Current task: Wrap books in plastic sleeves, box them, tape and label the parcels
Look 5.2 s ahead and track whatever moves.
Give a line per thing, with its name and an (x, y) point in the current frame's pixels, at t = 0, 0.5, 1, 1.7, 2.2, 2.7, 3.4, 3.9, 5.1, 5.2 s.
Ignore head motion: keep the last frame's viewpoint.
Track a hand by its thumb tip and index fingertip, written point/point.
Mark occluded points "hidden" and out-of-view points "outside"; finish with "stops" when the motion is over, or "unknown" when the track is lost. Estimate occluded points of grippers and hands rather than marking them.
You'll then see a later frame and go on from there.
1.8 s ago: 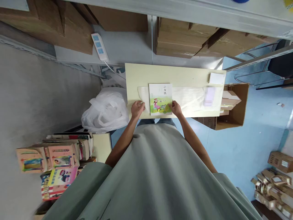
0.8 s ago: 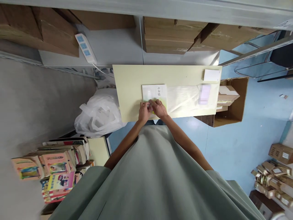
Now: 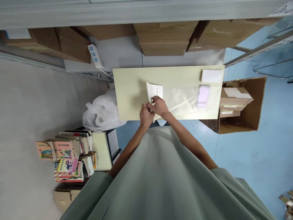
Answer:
children's book with green and white cover: (155, 97) (172, 101) (172, 100) (132, 101) (132, 100) (146, 98) (147, 98) (167, 94) (147, 90) (138, 89)
translucent plastic sleeve: (178, 103) (185, 100) (184, 100) (151, 100) (149, 100) (151, 98) (150, 98) (167, 94) (147, 90) (138, 89)
left hand: (154, 110)/(149, 109) (163, 102)/(161, 100) (162, 103)/(161, 100) (122, 105)/(121, 102) (134, 104)/(130, 100) (157, 101)/(156, 96) (140, 105)/(137, 104) (173, 103)/(170, 102) (139, 100)/(139, 94) (130, 98)/(130, 92)
right hand: (147, 102)/(150, 100) (180, 99)/(181, 102) (181, 103)/(181, 97) (142, 107)/(142, 98) (141, 100)/(141, 97) (160, 104)/(159, 102) (156, 109)/(154, 102) (177, 101)/(173, 98) (155, 97)/(156, 95) (145, 95)/(146, 93)

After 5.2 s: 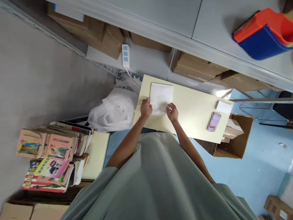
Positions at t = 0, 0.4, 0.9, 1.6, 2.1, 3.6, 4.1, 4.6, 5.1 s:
children's book with green and white cover: (161, 99) (154, 95) (157, 100) (157, 100) (157, 100) (157, 100) (157, 100) (157, 100) hidden
translucent plastic sleeve: (161, 99) (154, 95) (157, 100) (157, 100) (157, 100) (157, 100) (157, 100) (157, 100) hidden
cardboard box with white labels: (33, 212) (33, 212) (33, 212) (33, 212) (33, 212) (64, 217) outside outside (122, 143)
left hand: (150, 105)/(151, 99) (141, 103)/(142, 98) (123, 133)/(123, 129) (106, 208)/(104, 199) outside outside outside unknown
right hand: (166, 107)/(166, 105) (160, 107)/(161, 107) (155, 130)/(155, 128) (141, 177)/(141, 167) (119, 202)/(121, 190) outside outside outside (187, 196)/(184, 169)

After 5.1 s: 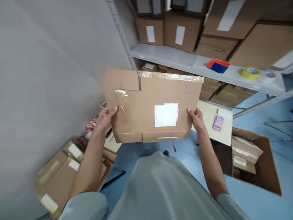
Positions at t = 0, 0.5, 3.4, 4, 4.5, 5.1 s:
cardboard box with white labels: (152, 107) (191, 100) (205, 87) (205, 87) (203, 89) (204, 86)
left hand: (118, 107)/(117, 106) (167, 93)/(165, 92) (191, 82)/(186, 77) (192, 71)/(192, 74) (189, 94)/(190, 78) (189, 83)/(187, 79)
right hand: (188, 108)/(187, 107) (217, 114)/(219, 112) (230, 90)/(223, 92) (221, 94)/(222, 94) (223, 95)/(221, 96) (224, 90)/(223, 90)

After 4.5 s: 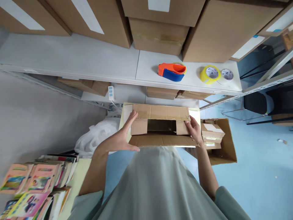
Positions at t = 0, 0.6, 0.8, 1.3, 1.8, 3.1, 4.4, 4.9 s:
cardboard box with white labels: (161, 125) (161, 119) (162, 119) (162, 121) (163, 120) (150, 122) stops
orange and blue tape dispenser: (172, 71) (172, 71) (172, 71) (172, 71) (172, 71) (155, 81) (123, 119) (127, 117)
left hand: (141, 149)/(137, 113) (141, 115)/(137, 105) (140, 117)/(136, 107) (141, 118)/(136, 107) (139, 116)/(137, 105) (107, 101)/(115, 92) (91, 119)/(105, 117) (110, 119)/(123, 120)
right hand: (186, 120)/(185, 114) (187, 116)/(186, 108) (187, 115)/(187, 108) (184, 117)/(188, 107) (183, 118)/(185, 109) (153, 89)/(162, 79) (120, 128)/(128, 115) (114, 123)/(140, 121)

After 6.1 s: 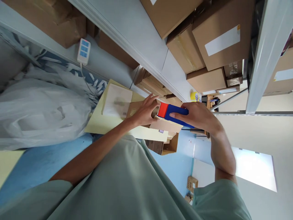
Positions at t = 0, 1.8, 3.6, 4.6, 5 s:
cardboard box with white labels: (153, 116) (154, 117) (173, 124) (170, 120) (174, 126)
orange and blue tape dispenser: (174, 114) hidden (183, 85) stops
left hand: (158, 120)/(161, 108) (144, 107)/(139, 106) (192, 96)/(194, 92) (152, 111)/(146, 113) (158, 116)/(148, 117)

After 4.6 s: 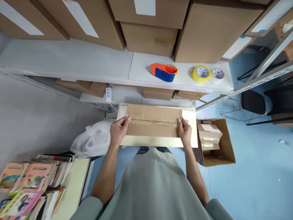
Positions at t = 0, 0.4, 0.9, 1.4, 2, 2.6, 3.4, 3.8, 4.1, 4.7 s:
cardboard box with white labels: (153, 121) (156, 127) (155, 124) (155, 130) (159, 125) (164, 119) (159, 120) (157, 118) (151, 119) (152, 121)
left hand: (130, 118)/(130, 121) (127, 122)/(127, 124) (134, 143)/(132, 138) (136, 132)/(136, 128) (137, 127)/(137, 118) (138, 127)/(140, 123) (126, 122)/(123, 116) (124, 123)/(118, 120) (129, 123)/(122, 123) (122, 118)/(122, 117)
right hand: (179, 118)/(178, 118) (185, 124)/(181, 121) (182, 142)/(179, 139) (176, 130)/(176, 129) (188, 130)/(183, 127) (194, 130)/(186, 126) (195, 126)/(198, 126) (181, 125)/(186, 122) (170, 129)/(175, 127) (173, 128)/(175, 126)

